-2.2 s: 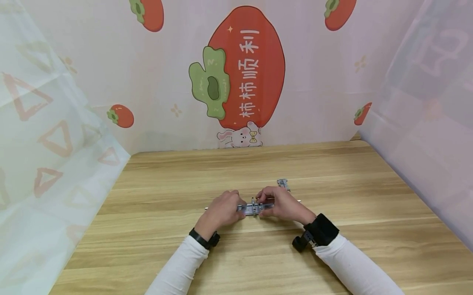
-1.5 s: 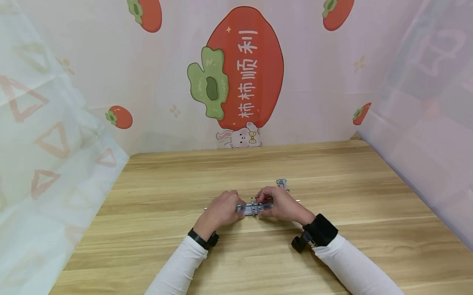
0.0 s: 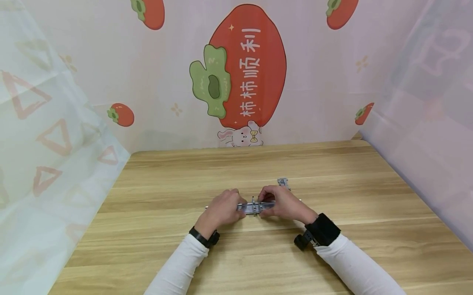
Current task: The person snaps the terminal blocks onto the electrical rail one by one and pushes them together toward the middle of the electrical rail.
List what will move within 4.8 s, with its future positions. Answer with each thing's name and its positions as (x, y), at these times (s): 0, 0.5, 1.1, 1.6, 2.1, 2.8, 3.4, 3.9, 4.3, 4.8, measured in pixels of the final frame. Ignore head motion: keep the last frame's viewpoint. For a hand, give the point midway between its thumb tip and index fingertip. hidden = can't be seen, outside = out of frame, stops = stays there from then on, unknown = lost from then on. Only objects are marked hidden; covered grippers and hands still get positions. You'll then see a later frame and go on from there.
right hand: (257, 210) (255, 210) (254, 210) (254, 210) (253, 210) (253, 209) (259, 200) (268, 191) (278, 185) (282, 184)

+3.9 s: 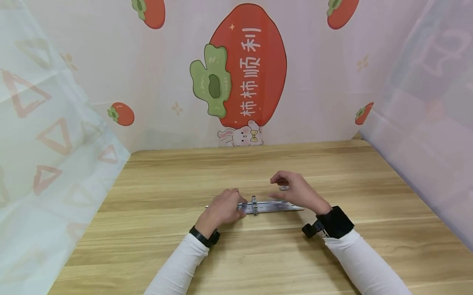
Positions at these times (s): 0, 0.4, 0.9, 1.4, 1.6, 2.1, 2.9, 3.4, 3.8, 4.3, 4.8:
right hand: (268, 190) (278, 185) (282, 184) (280, 187) (280, 188) (282, 189) (285, 191) (285, 189) stops

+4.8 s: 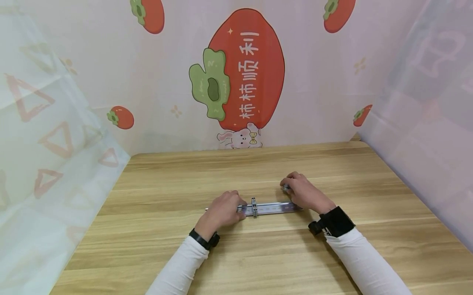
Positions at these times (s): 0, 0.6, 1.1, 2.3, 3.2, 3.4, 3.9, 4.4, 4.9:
small grey terminal block: (286, 188) (284, 186) (283, 185) (282, 184) (282, 182) (281, 182) (280, 184) (278, 186) (274, 189)
right hand: (282, 189) (277, 190) (276, 189) (276, 189) (276, 183) (276, 184) (275, 185) (273, 187) (269, 189)

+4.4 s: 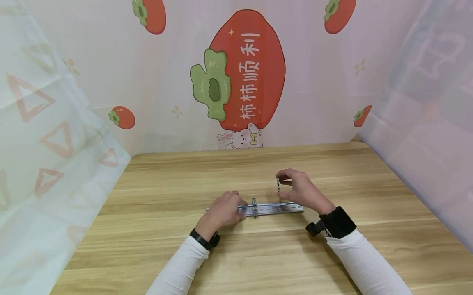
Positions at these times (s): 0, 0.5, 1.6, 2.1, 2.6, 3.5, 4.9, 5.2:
small grey terminal block: (279, 186) (275, 189) (266, 199) (266, 203) (265, 205) stops
right hand: (274, 187) (270, 189) (262, 199) (260, 202) (260, 204) (259, 206) stops

